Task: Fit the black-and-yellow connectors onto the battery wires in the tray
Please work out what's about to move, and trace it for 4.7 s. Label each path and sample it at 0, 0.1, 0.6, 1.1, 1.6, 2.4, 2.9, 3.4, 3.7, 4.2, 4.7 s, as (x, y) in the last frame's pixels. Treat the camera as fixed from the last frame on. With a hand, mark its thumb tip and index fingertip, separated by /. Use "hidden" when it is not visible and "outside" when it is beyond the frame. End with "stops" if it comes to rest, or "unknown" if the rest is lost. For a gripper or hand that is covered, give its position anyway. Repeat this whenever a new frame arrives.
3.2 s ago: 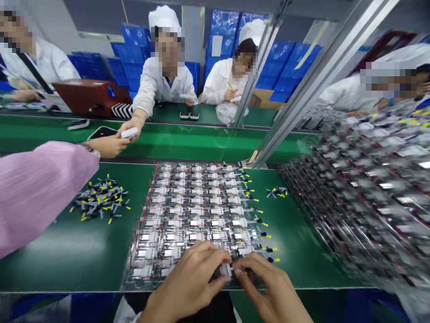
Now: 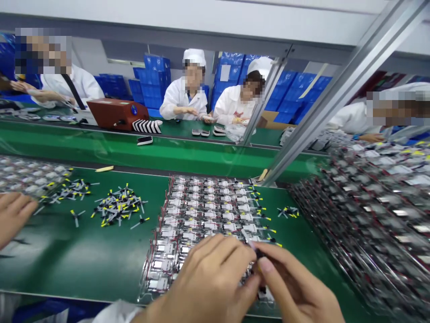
black-and-yellow connector: (259, 255) (269, 236) (249, 179) (238, 182) (231, 182) (232, 185) (232, 186) (231, 185) hidden hidden hidden
left hand: (252, 269)/(253, 265) (244, 239)/(245, 235) (216, 188)/(225, 192) (215, 188)/(227, 190) (225, 191)/(226, 185) (226, 193)/(226, 188) (227, 192)/(225, 188) (227, 192)/(226, 188) (226, 192)/(227, 184) (225, 190)/(227, 189) (145, 196)/(155, 189)
right hand: (263, 256)/(253, 245) (271, 238)/(261, 231) (251, 177)/(247, 179) (239, 184)/(236, 186) (233, 187)/(230, 187) (233, 187)/(230, 189) (233, 188)/(230, 191) (232, 188)/(229, 192) (242, 182)/(236, 172) (251, 173)/(246, 170) (263, 173)/(257, 168)

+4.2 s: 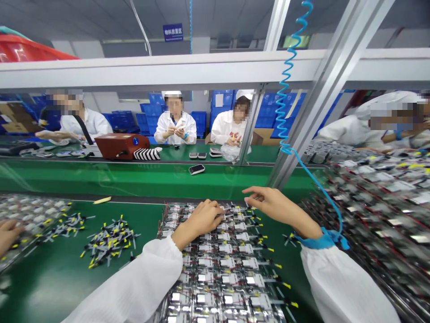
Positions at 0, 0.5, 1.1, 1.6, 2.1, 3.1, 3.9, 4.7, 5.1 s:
black-and-yellow connector: hidden hidden (125, 233) (215, 211) (226, 195) (237, 212) (230, 217) (230, 219) (230, 221)
left hand: (222, 217)/(225, 215) (138, 230)/(150, 220) (132, 229)/(135, 229) (213, 212)/(211, 211) (229, 195)/(224, 196) (217, 227)/(228, 228) (225, 227)/(226, 221) stops
right hand: (246, 198)/(242, 194) (257, 197)/(253, 192) (259, 199)/(255, 192) (219, 218)/(216, 216) (228, 201)/(225, 196) (238, 216)/(236, 219) (232, 220)/(228, 224) (232, 221)/(228, 226) (231, 222)/(228, 227)

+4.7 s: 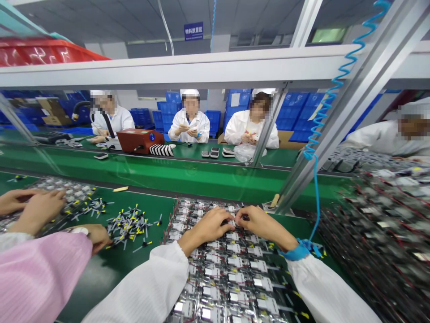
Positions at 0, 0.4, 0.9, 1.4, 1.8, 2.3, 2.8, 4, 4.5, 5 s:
black-and-yellow connector: hidden hidden hidden hidden hidden (137, 250) (223, 248) (246, 228) (241, 231) (240, 230)
left hand: (234, 228)/(234, 222) (234, 228)/(234, 221) (234, 228)/(235, 222) (235, 228)/(235, 224) (190, 236)/(201, 224) (139, 252)/(142, 252) (218, 248)/(224, 248) (231, 239)/(236, 236) (236, 241)/(237, 232) (236, 240)/(236, 233)
right hand: (241, 221)/(237, 226) (240, 222)/(237, 227) (241, 222)/(238, 226) (239, 223)/(237, 227) (262, 203)/(259, 205) (268, 203)/(265, 203) (226, 248)/(223, 243) (243, 227)/(243, 231) (239, 231)/(238, 233) (239, 230)/(238, 234)

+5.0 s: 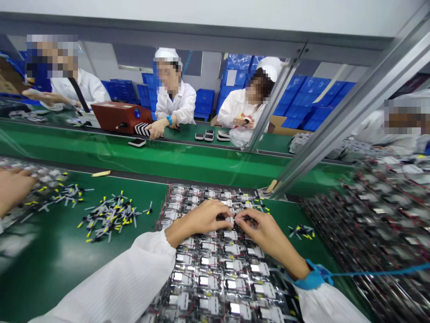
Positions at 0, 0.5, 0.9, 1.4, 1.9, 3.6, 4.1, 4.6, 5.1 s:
black-and-yellow connector: hidden hidden hidden hidden hidden (257, 277) (277, 255) (251, 224) (241, 228)
left hand: (233, 228)/(233, 220) (235, 230)/(233, 223) (234, 228)/(234, 222) (236, 230)/(235, 218) (224, 219)/(231, 217) (251, 287)/(261, 288) (225, 232)/(236, 238) (235, 242)/(235, 234) (235, 240)/(237, 230)
right hand: (237, 218)/(235, 222) (237, 220)/(235, 224) (237, 221)/(236, 225) (251, 208)/(248, 205) (270, 198)/(266, 201) (256, 286)/(257, 283) (267, 252)/(275, 248) (247, 226)/(242, 218) (237, 229)/(238, 228)

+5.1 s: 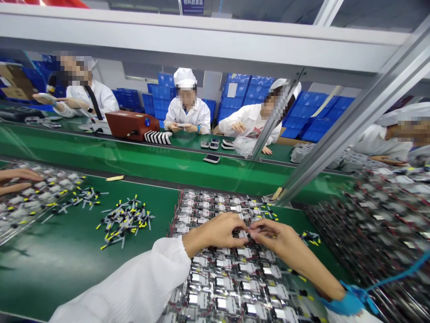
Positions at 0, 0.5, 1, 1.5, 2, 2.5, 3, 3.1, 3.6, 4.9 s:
right hand: (251, 232)/(250, 231) (248, 233)/(248, 235) (247, 233)/(248, 237) (249, 232)/(249, 237) (248, 233)/(249, 239) (251, 234)/(249, 235) (254, 231)/(251, 233) (252, 234)/(250, 237) (252, 236)/(250, 239) (250, 237)/(249, 242)

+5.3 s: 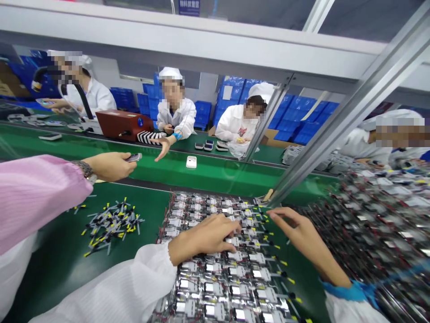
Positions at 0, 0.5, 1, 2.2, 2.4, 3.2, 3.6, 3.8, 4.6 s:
black-and-yellow connector: hidden hidden (138, 223) (274, 254) (262, 253) (249, 250) (249, 254) (250, 248) (244, 250)
left hand: (236, 253)/(238, 237) (142, 222)/(147, 217) (133, 226)/(137, 225) (227, 248)/(240, 259) (227, 254)/(236, 257) (238, 260)/(239, 251) (237, 259)/(240, 253) (238, 262)/(242, 250) (238, 261)/(238, 253)
right hand: (268, 216)/(266, 216) (271, 212)/(268, 213) (272, 214)/(269, 215) (264, 255)/(265, 254) (254, 253)/(256, 258) (249, 253)/(255, 258) (254, 256)/(247, 258) (254, 252)/(246, 251) (248, 250)/(244, 256)

